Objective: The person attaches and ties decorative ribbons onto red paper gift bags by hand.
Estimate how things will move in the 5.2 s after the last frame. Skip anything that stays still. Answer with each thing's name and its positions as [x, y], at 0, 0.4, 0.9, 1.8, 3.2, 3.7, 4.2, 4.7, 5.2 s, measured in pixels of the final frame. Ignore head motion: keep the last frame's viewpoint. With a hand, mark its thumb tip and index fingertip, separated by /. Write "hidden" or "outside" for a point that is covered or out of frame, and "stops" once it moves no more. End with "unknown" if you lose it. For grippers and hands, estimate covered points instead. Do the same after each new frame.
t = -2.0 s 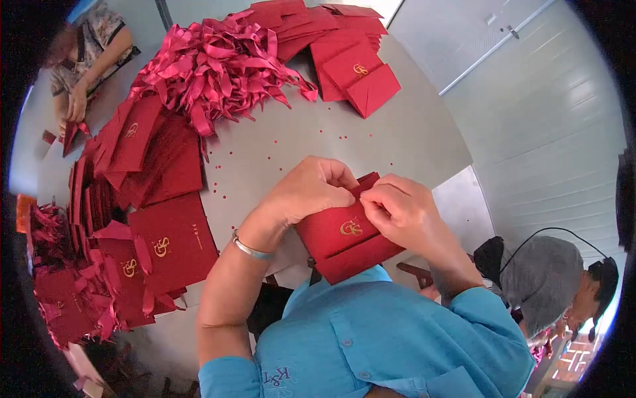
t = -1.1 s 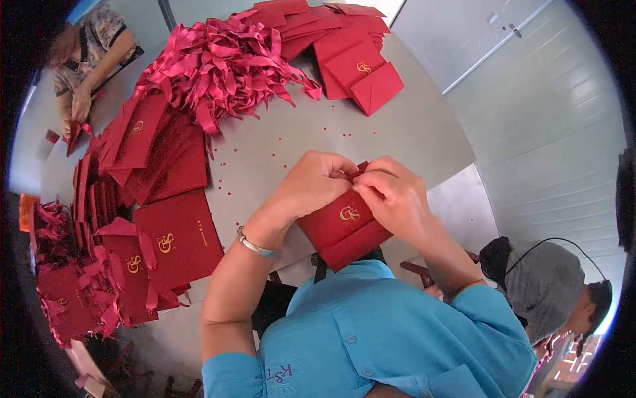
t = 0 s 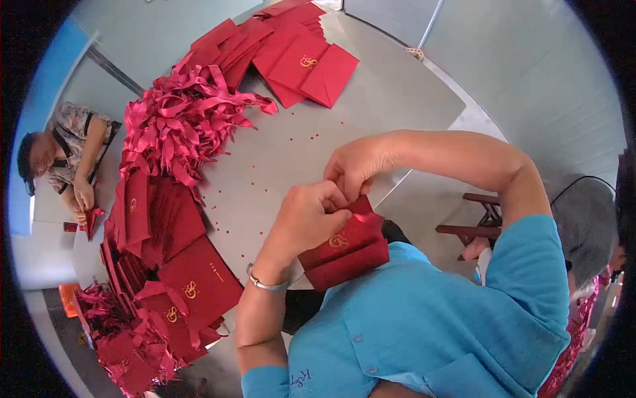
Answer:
small red paper gift bag: [343, 245] [344, 241] [344, 235] [345, 237] [344, 235] [341, 238] [346, 244] [333, 258] [321, 272]
pink satin ribbon: [359, 216] [335, 178] [328, 170] [322, 168] [348, 215] [320, 178] [325, 186] [322, 194] [319, 221]
left hand: [342, 211]/[338, 206] [340, 206]/[338, 200] [336, 200]/[334, 197] [337, 196]/[334, 189] [328, 198]/[329, 190] [320, 209]/[323, 189] [324, 220]/[318, 201] [303, 255]/[297, 240] [303, 276]/[301, 264]
right hand: [348, 206]/[335, 204] [326, 153]/[323, 148] [318, 138]/[316, 135] [355, 196]/[357, 191] [388, 199]/[387, 197] [342, 204]/[339, 199] [343, 197]/[338, 195] [337, 214]/[331, 211] [336, 236]/[332, 234]

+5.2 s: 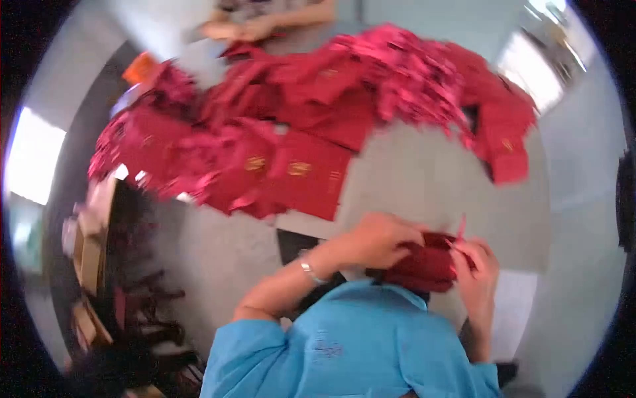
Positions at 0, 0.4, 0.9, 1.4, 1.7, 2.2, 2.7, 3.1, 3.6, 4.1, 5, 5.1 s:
small red paper gift bag: [421, 263] [411, 276] [383, 284] [376, 277] [381, 277] [383, 271] [384, 280] [384, 283] [386, 287] [383, 286] [369, 289] [369, 288]
pink satin ribbon: [459, 233] [437, 234] [416, 240] [387, 241] [388, 229] [390, 211] [393, 224] [391, 228] [389, 228] [390, 229] [395, 235] [395, 235]
left hand: [404, 253]/[416, 245] [400, 259]/[403, 254] [391, 266]/[406, 255] [373, 257]/[382, 239] [365, 261]/[371, 240] [359, 258]/[368, 245] [346, 264]/[365, 237] [359, 270]/[372, 244] [360, 274]/[368, 249] [369, 268]/[369, 256] [367, 271]/[370, 257] [366, 272]/[370, 257]
right hand: [457, 252]/[458, 248] [441, 254]/[442, 251] [426, 255]/[424, 249] [394, 247]/[399, 241] [395, 234]/[394, 231] [393, 231]/[396, 227] [399, 244]/[405, 241] [399, 247]/[404, 243] [394, 247]/[399, 243] [396, 249]/[399, 244] [379, 269]/[380, 272] [382, 269]/[382, 270]

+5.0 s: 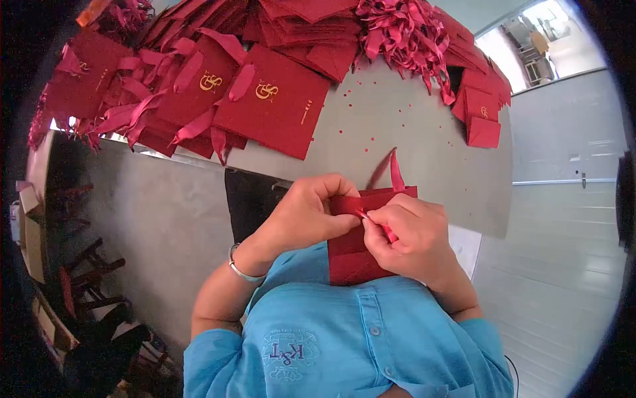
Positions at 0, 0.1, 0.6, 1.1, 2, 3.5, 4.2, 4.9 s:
small red paper gift bag: [360, 243] [360, 242] [357, 242] [354, 240] [376, 237] [387, 249] [399, 247] [399, 237]
pink satin ribbon: [396, 177] [396, 177] [393, 172] [390, 164] [385, 204] [397, 239] [375, 184] [391, 196]
left hand: [352, 221]/[357, 204] [352, 222]/[357, 203] [352, 220]/[358, 202] [353, 214]/[358, 199] [358, 213]/[358, 198] [366, 225]/[368, 205] [370, 227]/[374, 209] [382, 204]/[387, 191]
right hand: [373, 218]/[379, 221] [377, 218]/[381, 219] [378, 216]/[385, 223] [374, 213]/[381, 219] [411, 202]/[403, 170] [376, 212]/[344, 193] [392, 137]/[398, 121] [412, 168]/[412, 176]

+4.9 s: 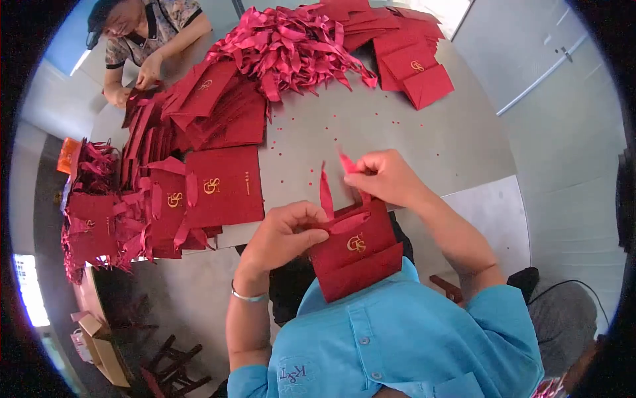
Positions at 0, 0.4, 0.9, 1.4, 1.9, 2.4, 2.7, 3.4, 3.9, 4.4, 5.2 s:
small red paper gift bag: [355, 251] [352, 236] [352, 236] [352, 242] [354, 242] [358, 236] [361, 238] [368, 237] [372, 242] [369, 244] [367, 237]
pink satin ribbon: [343, 213] [346, 206] [344, 205] [325, 184] [324, 182] [343, 204] [351, 179] [334, 168] [342, 167] [339, 172] [344, 159]
left hand: [324, 230]/[324, 217] [325, 220]/[327, 211] [326, 218]/[322, 202] [314, 213]/[313, 201] [316, 209]/[315, 202] [320, 210]/[321, 202] [333, 212]/[344, 197] [363, 202]/[358, 196] [363, 204]/[354, 199] [361, 209]/[356, 202] [361, 203]/[355, 196]
right hand: [347, 178]/[356, 184] [353, 171]/[360, 173] [360, 169]/[366, 155] [340, 216]/[336, 208] [340, 218]/[339, 211] [353, 182]/[368, 183] [353, 189]/[356, 182] [352, 173]/[354, 167] [362, 166]/[366, 161] [360, 190]/[369, 191] [353, 167]/[363, 164]

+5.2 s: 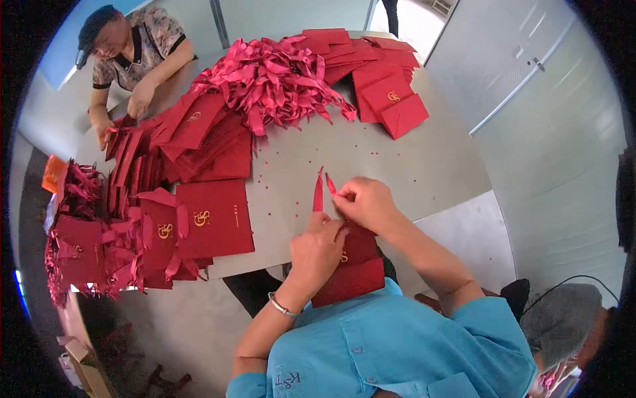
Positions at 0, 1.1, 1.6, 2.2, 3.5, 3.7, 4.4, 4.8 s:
pink satin ribbon: [328, 191] [337, 195] [336, 192] [336, 190] [333, 198] [331, 197] [316, 212] [327, 181]
left hand: [345, 231]/[340, 225] [328, 225]/[335, 221] [332, 219]/[334, 216] [332, 221]/[335, 216] [342, 225]/[339, 222] [344, 228]/[339, 222] [328, 220]/[304, 196] [316, 207]/[312, 187]
right hand: [337, 198]/[345, 195] [352, 195]/[347, 190] [343, 234]/[345, 228] [344, 235]/[344, 230] [346, 214]/[358, 215] [344, 211]/[354, 212] [333, 184]/[341, 182] [333, 181]/[341, 178]

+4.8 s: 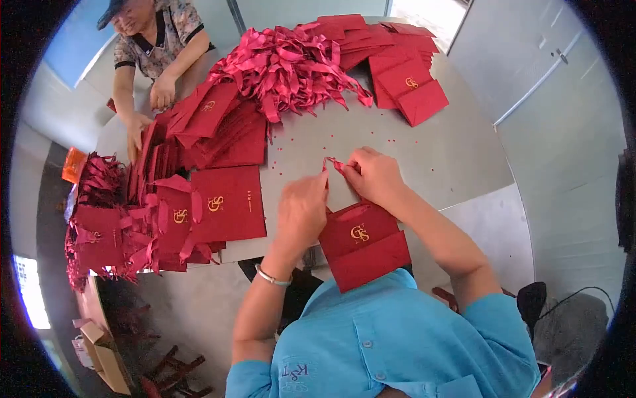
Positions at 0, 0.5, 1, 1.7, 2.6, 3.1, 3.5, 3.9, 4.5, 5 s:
small red paper gift bag: [363, 245] [360, 240] [354, 243] [353, 245] [357, 242] [362, 236] [367, 243] [364, 247] [361, 248] [386, 212]
pink satin ribbon: [340, 168] [337, 172] [336, 175] [327, 177] [329, 174] [339, 174] [344, 184] [347, 179] [339, 182] [339, 169]
left hand: [327, 194]/[324, 174] [321, 169]/[329, 159] [314, 165]/[317, 159] [316, 221]/[314, 213] [324, 223]/[318, 211] [328, 220]/[334, 202] [350, 215]/[353, 202] [351, 210]/[349, 207] [354, 210]/[348, 208] [327, 209]/[321, 200]
right hand: [346, 168]/[355, 165] [349, 175]/[356, 163] [353, 232]/[347, 209] [342, 219]/[336, 212] [336, 211]/[341, 207] [359, 186]/[367, 184] [362, 195]/[372, 196] [360, 194]/[370, 195] [398, 231]/[404, 222] [423, 212]/[420, 196]

